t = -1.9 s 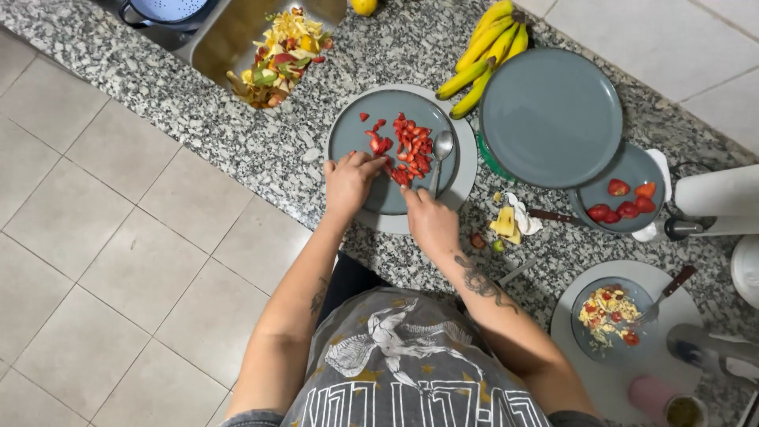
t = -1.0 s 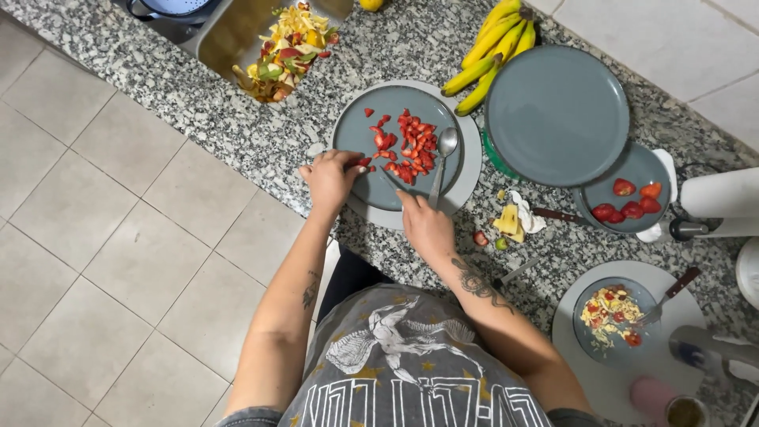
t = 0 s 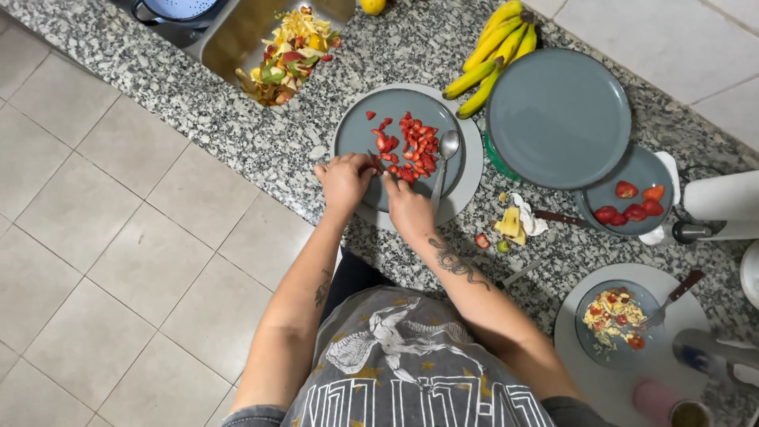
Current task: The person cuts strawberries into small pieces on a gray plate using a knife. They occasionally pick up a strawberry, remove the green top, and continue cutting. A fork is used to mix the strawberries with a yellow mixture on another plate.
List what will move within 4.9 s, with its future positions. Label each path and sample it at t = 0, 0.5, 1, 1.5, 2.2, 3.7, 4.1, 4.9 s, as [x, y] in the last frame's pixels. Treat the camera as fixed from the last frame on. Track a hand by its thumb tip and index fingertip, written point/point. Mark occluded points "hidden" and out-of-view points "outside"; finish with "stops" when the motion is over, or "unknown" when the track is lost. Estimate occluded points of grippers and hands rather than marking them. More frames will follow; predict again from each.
small knife with yellow handle: [384, 173] [390, 179] [389, 186] [374, 170] [375, 176] [452, 183] [710, 269] [629, 167]
strawberry piece: [374, 168] [373, 163] [367, 165] [362, 166] [362, 168] [402, 137] hidden hidden
left hand: [371, 170]/[369, 163] [367, 169]/[365, 162] [364, 168]/[360, 162] [364, 170]/[360, 163] [361, 171]/[356, 164] [398, 147]/[405, 126] [398, 167]/[400, 142] [456, 220]/[456, 203]
right hand: [394, 197]/[386, 176] [398, 203]/[390, 182] [398, 208]/[390, 187] [384, 196]/[376, 175] [387, 200]/[377, 180] [462, 205]/[467, 197] [648, 258]/[662, 274] [644, 191]/[652, 181]

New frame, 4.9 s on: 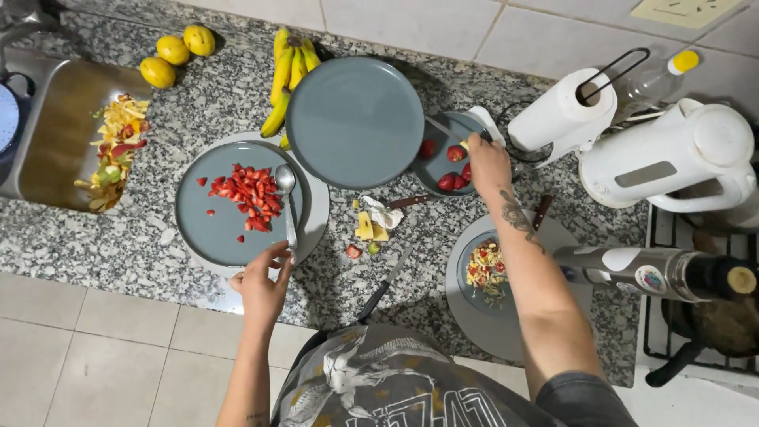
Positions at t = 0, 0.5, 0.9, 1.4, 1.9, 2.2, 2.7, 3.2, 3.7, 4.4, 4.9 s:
small knife with yellow handle: [453, 136] [457, 187] [375, 241] [333, 260] [326, 265] [324, 257] [320, 261] [381, 248] [319, 263] [243, 233] [214, 251]
red strawberry: [444, 189] [405, 215] [318, 265] [316, 276] [315, 282] [317, 273] [322, 256] [297, 250] [187, 274] [197, 232] [198, 240]
left hand: [294, 259]/[287, 245] [338, 265]/[331, 234] [322, 284]/[316, 239] [314, 296]/[311, 254] [316, 296]/[313, 258] [319, 286]/[311, 253] [322, 267]/[316, 238] [279, 251]/[306, 230] [210, 275]/[187, 257] [213, 242]/[195, 226] [207, 248]/[191, 239]
right hand: [474, 152]/[476, 142] [403, 226]/[438, 213] [375, 274]/[377, 268] [317, 298]/[344, 278] [309, 297]/[339, 285] [321, 282]/[340, 273] [332, 272]/[345, 292] [395, 242]/[387, 275] [337, 277]/[329, 262] [264, 246]/[251, 235] [235, 272]/[218, 256]

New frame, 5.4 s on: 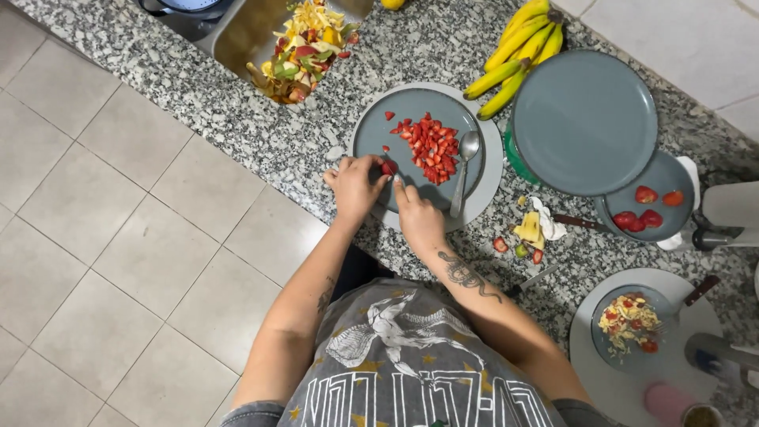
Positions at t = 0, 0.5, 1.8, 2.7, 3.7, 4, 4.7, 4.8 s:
small knife with yellow handle: [397, 179] [412, 196] [398, 177] [424, 185] [421, 190] [418, 189] [405, 181] [410, 189]
left hand: [386, 177]/[379, 163] [386, 179]/[390, 158] [390, 178]/[384, 165] [379, 175]/[392, 159] [396, 187]/[395, 169] stops
right hand: [407, 205]/[397, 181] [424, 221]/[416, 203] [409, 205]/[400, 181] [435, 208]/[427, 191] [432, 215]/[425, 197] [428, 217]/[422, 197] [413, 209]/[408, 187] [417, 215]/[411, 194]

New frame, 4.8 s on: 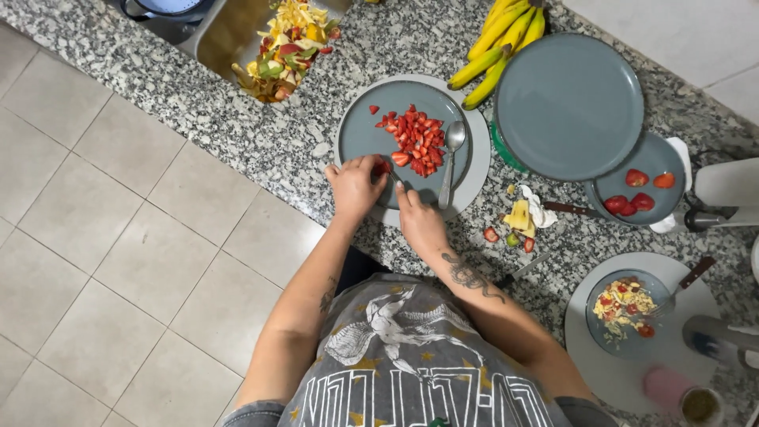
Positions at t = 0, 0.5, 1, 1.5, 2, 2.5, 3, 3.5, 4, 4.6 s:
small knife with yellow handle: [397, 181] [397, 179] [404, 191] [392, 180] [400, 181] [382, 170] [388, 176] [378, 171] [389, 196] [387, 195]
red strawberry: [384, 167] [385, 167] [386, 168] [383, 167] [372, 162] [374, 165] [370, 162] [370, 166] [402, 160] [403, 163]
left hand: [384, 176]/[378, 162] [381, 176]/[377, 163] [381, 175]/[374, 162] [380, 175]/[372, 164] [372, 171]/[366, 161] [373, 171]/[367, 162] [369, 169]/[364, 160] [365, 167]/[361, 160] [398, 166]/[401, 157] [395, 174]/[400, 153]
right hand: [405, 208]/[399, 186] [405, 205]/[399, 185] [414, 215]/[407, 195] [401, 205]/[394, 184] [409, 209]/[402, 189] [396, 199]/[385, 177] [400, 203]/[392, 182] [393, 198]/[381, 175] [401, 214]/[394, 198] [400, 213]/[394, 202]

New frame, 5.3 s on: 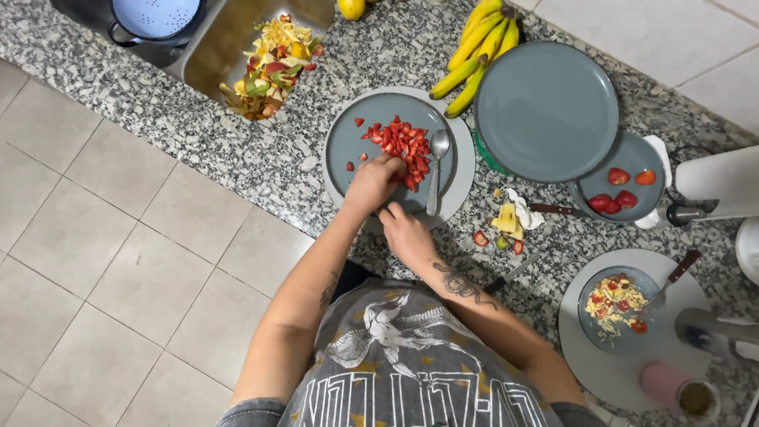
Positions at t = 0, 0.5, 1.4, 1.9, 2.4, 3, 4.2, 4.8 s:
small knife with yellow handle: [378, 211] [392, 175] [387, 166] [383, 187] [372, 176] [376, 185] [367, 178] [369, 184]
red strawberry: [400, 176] [366, 174] [357, 184] [365, 178] [364, 177] [362, 176] stops
left hand: [391, 183]/[397, 171] [368, 185]/[367, 174] [360, 194]/[352, 181] [367, 186]/[360, 173] [366, 183]/[358, 173] [362, 183]/[355, 172] [358, 183]/[351, 175] [355, 183]/[348, 175]
right hand: [390, 223]/[384, 214] [408, 199]/[398, 185] [402, 190]/[392, 174] [395, 212]/[388, 192] [385, 206]/[376, 183] [388, 210]/[380, 188] [382, 209]/[371, 185] [384, 213]/[372, 189]

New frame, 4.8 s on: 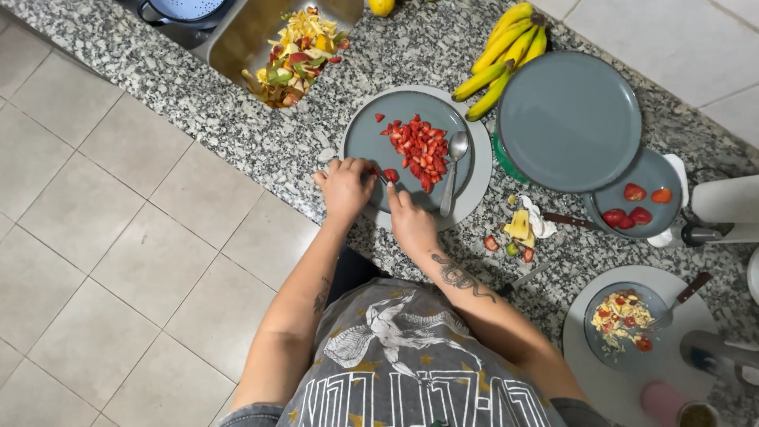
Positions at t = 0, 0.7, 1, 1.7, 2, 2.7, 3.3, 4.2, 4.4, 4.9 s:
small knife with yellow handle: [388, 181] [413, 164] [435, 172] [635, 291] [688, 324] [645, 262] [568, 230] [549, 242] [533, 249] [453, 211]
red strawberry: [375, 172] [381, 164] [395, 148] hidden hidden hidden hidden hidden hidden hidden
red strawberry: [640, 216] [640, 216] [640, 216] [640, 216] [638, 219] [619, 256] [545, 241] [525, 232] [487, 219] [395, 179]
left hand: [373, 179]/[367, 171] [392, 178]/[382, 160] [397, 161]/[393, 147] [607, 238]/[620, 225] [636, 228]/[644, 208] [622, 267]/[622, 240] [541, 248]/[543, 226] [522, 231]/[529, 214] [493, 226]/[488, 204] [403, 191]/[390, 165]
right hand: [400, 211]/[390, 186] [425, 190]/[418, 167] [442, 197]/[437, 176] [634, 315]/[615, 312] [691, 348]/[665, 344] [656, 277]/[640, 277] [552, 260]/[575, 254] [555, 241]/[549, 274] [551, 240]/[529, 270] [466, 227]/[454, 202]

